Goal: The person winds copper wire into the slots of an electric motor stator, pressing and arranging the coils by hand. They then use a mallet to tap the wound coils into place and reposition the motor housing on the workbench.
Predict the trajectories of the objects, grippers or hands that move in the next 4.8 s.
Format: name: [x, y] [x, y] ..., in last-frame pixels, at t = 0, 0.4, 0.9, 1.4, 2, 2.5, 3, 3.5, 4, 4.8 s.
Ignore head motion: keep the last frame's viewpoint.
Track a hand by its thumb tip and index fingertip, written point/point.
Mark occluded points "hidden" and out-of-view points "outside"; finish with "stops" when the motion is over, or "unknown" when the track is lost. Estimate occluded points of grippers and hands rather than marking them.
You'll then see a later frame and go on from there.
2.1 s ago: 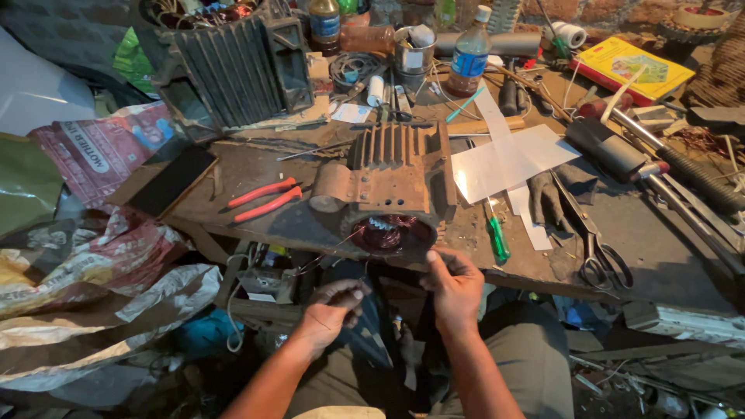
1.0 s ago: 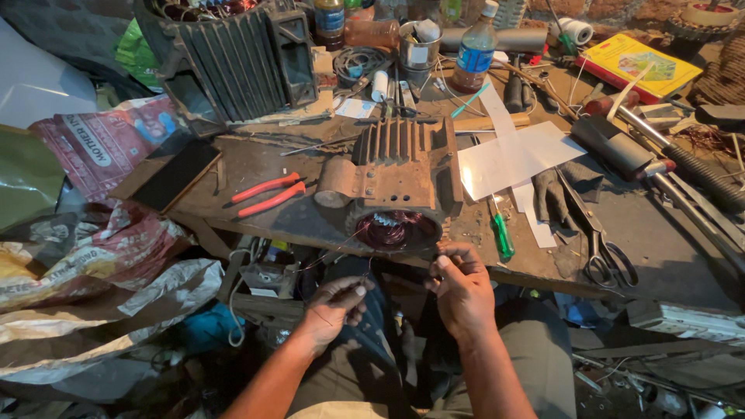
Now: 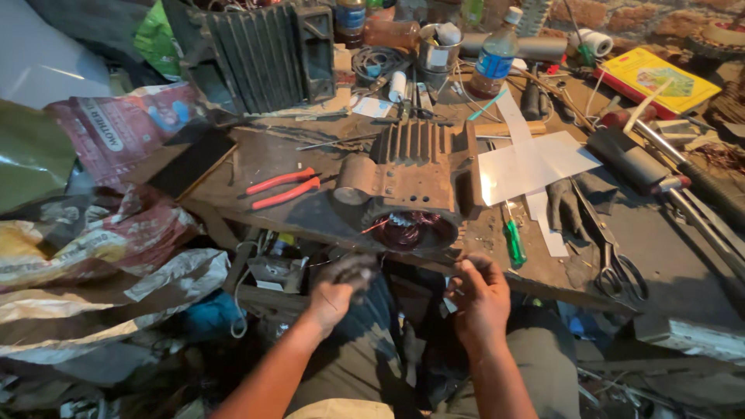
thin copper wire: [359, 239] [356, 235] [357, 230] [352, 222] [381, 261] [379, 263] [378, 259] [371, 283] [339, 220] [347, 254]
left hand: [365, 275]/[372, 262] [384, 275]/[387, 251] [366, 267]/[373, 252] [356, 249]/[360, 248] [388, 245]/[349, 185] [382, 246]/[353, 195] [367, 260]/[368, 259] [380, 260]/[381, 269] [311, 199]/[314, 203] [296, 287]/[291, 263]
right hand: [466, 264]/[469, 261] [426, 284]/[424, 279] [393, 272]/[398, 224] [394, 261]/[400, 224] [396, 253]/[396, 246] [396, 254]/[401, 245] [380, 274]/[372, 276] [383, 311]/[383, 309] [406, 277]/[410, 267] [356, 282]/[350, 268]

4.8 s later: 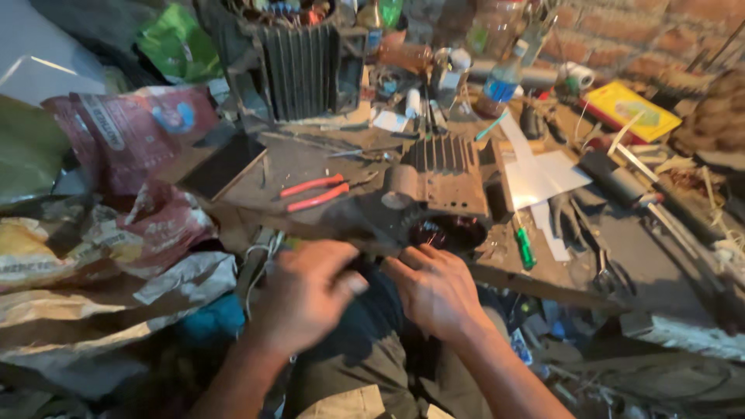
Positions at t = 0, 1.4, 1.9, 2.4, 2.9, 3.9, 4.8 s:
thin copper wire: [390, 254] [416, 252] [424, 257] [407, 249] [414, 259] [423, 260] [446, 283]
left hand: [344, 284]/[338, 261] [406, 259]/[396, 258] [415, 266]/[421, 244] [395, 253]/[397, 250] [381, 245]/[383, 240] [410, 261]/[408, 238] [410, 239]/[445, 184]
right hand: [397, 280]/[392, 267] [418, 261]/[415, 235] [420, 263]/[419, 249] [414, 252]/[413, 240] [437, 268]/[434, 270] [423, 266]/[428, 248] [492, 234]/[512, 226]

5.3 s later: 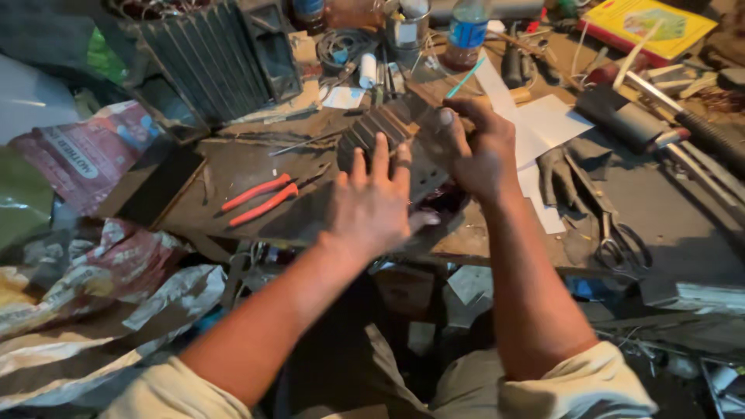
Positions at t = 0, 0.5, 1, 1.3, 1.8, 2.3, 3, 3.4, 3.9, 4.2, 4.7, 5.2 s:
rusty finned motor stator housing: [405, 161] [418, 165] [419, 164] [420, 165] [411, 167] [412, 165] [414, 167] [409, 166] [403, 166] [400, 164] [400, 166] [406, 164]
thin copper wire: [385, 299] [385, 299] [428, 245] [425, 246] [423, 234] [411, 227] [409, 234] [404, 235] stops
left hand: [432, 221]/[403, 145] [409, 233]/[408, 150] [429, 224]/[405, 150] [428, 225]/[406, 150] [403, 215]/[398, 148] [407, 217]/[398, 147] [417, 218]/[401, 149] [418, 207]/[397, 140] [396, 231]/[306, 174] [387, 225]/[309, 179] [391, 223]/[364, 207] [392, 221]/[374, 208]
right hand: [448, 118]/[447, 108] [477, 222]/[476, 223] [418, 249]/[417, 234] [414, 251]/[412, 238] [397, 247]/[411, 219] [385, 236]/[405, 219] [380, 252]/[398, 219] [384, 252]/[401, 221] [397, 244]/[402, 230] [388, 238]/[401, 234] [397, 240]/[402, 232] [409, 239]/[408, 231]

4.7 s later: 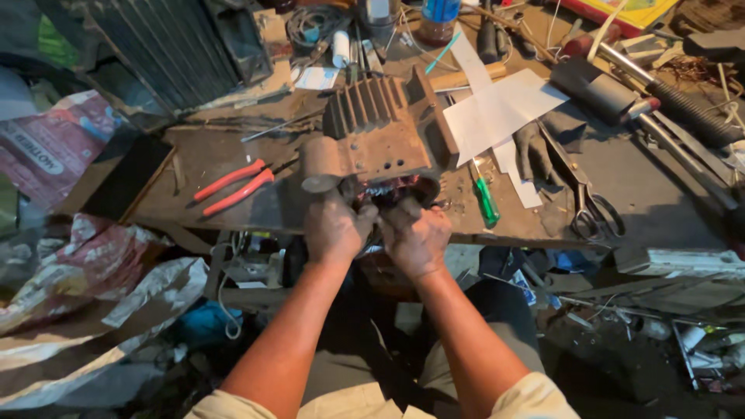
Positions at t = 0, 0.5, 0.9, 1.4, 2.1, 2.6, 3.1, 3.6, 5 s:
rusty finned motor stator housing: [377, 147] [383, 145] [382, 146] [372, 147] [388, 153] [393, 147] [392, 150] [388, 149] [381, 150]
thin copper wire: [377, 221] [381, 217] [384, 234] [383, 266] stops
red-faced mallet with metal handle: [681, 148] [681, 148] [681, 148] [681, 148] [679, 139] [475, 251] [426, 256] [435, 253] [400, 245]
left hand: [371, 205]/[343, 190] [372, 203]/[353, 191] [380, 212]/[331, 172] [375, 213]/[351, 185] [382, 213]/[358, 194] [384, 218]/[353, 180] [384, 219]/[348, 184] [379, 221]/[347, 186] [369, 223]/[355, 183]
right hand: [377, 222]/[382, 213] [390, 220]/[388, 212] [390, 248]/[397, 214] [402, 268]/[406, 248] [678, 157]/[693, 157] [487, 282]/[493, 253] [440, 281]/[437, 246] [448, 283]/[447, 246] [397, 287]/[408, 245]

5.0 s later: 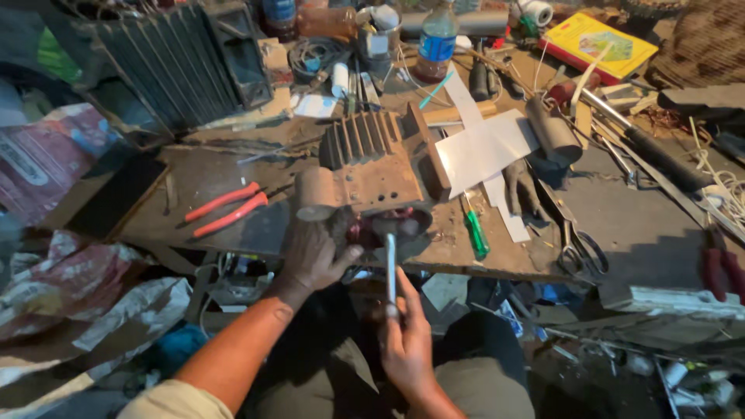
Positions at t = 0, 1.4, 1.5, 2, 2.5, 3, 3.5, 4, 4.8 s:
red-faced mallet with metal handle: [391, 274] [398, 283] [402, 283] [425, 285] [415, 286] [431, 288] [391, 280] [381, 277] [392, 287]
right hand: [386, 317]/[398, 274] [403, 318]/[410, 277] [405, 316]/[413, 275] [425, 322]/[434, 282] [418, 318]/[423, 283] [420, 328]/[425, 297] [386, 312]/[378, 291] [376, 304]/[369, 283] [387, 319]/[385, 294]

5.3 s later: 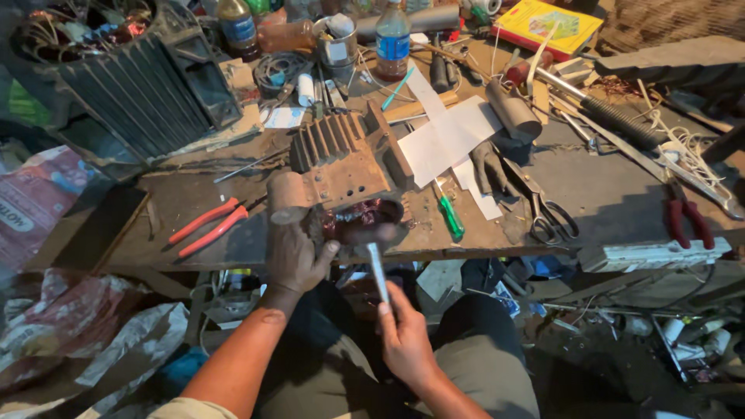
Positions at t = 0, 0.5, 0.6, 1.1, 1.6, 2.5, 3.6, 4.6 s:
red-faced mallet with metal handle: [380, 277] [370, 266] [379, 270] [375, 267] [375, 276] [385, 270] [575, 204] [575, 204]
green-handled screwdriver: [448, 211] [448, 211] [448, 211] [448, 211] [448, 211] [448, 211] [445, 204] [436, 329]
left hand: [337, 241]/[304, 209] [336, 243]/[309, 214] [337, 245]/[316, 214] [337, 243]/[303, 209] [336, 246]/[306, 213] [338, 249]/[311, 225] [416, 346]/[419, 340] [407, 264]/[411, 265]
right hand: [386, 305]/[384, 281] [374, 292]/[375, 267] [379, 293]/[378, 269] [372, 296]/[364, 276] [374, 304]/[369, 282] [395, 299]/[392, 269] [441, 216]/[468, 204] [459, 365]/[449, 323]

